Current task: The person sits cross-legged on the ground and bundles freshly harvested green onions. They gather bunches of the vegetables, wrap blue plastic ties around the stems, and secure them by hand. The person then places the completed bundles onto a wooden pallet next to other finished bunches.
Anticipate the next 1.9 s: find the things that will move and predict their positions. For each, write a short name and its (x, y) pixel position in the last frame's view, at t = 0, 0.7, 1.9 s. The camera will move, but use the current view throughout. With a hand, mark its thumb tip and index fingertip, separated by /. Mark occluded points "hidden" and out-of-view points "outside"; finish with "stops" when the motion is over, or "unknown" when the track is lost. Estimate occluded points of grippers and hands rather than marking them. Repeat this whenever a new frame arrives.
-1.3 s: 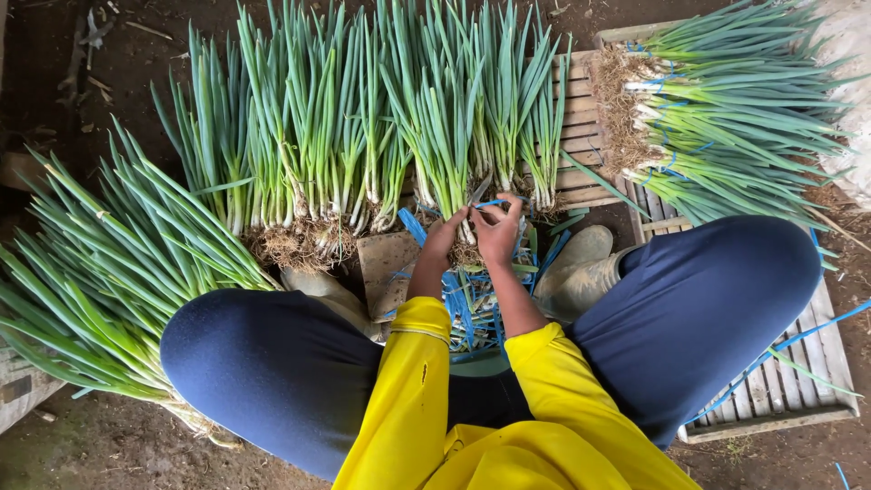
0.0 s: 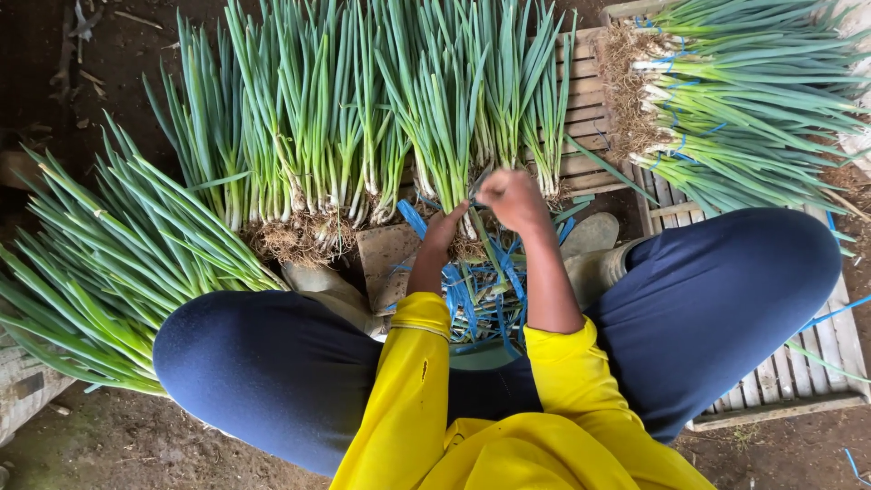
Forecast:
blue plastic tie: (480, 204) (501, 193) (502, 215)
left hand: (467, 204)/(454, 212) (465, 202)/(452, 210) (437, 203)/(448, 222)

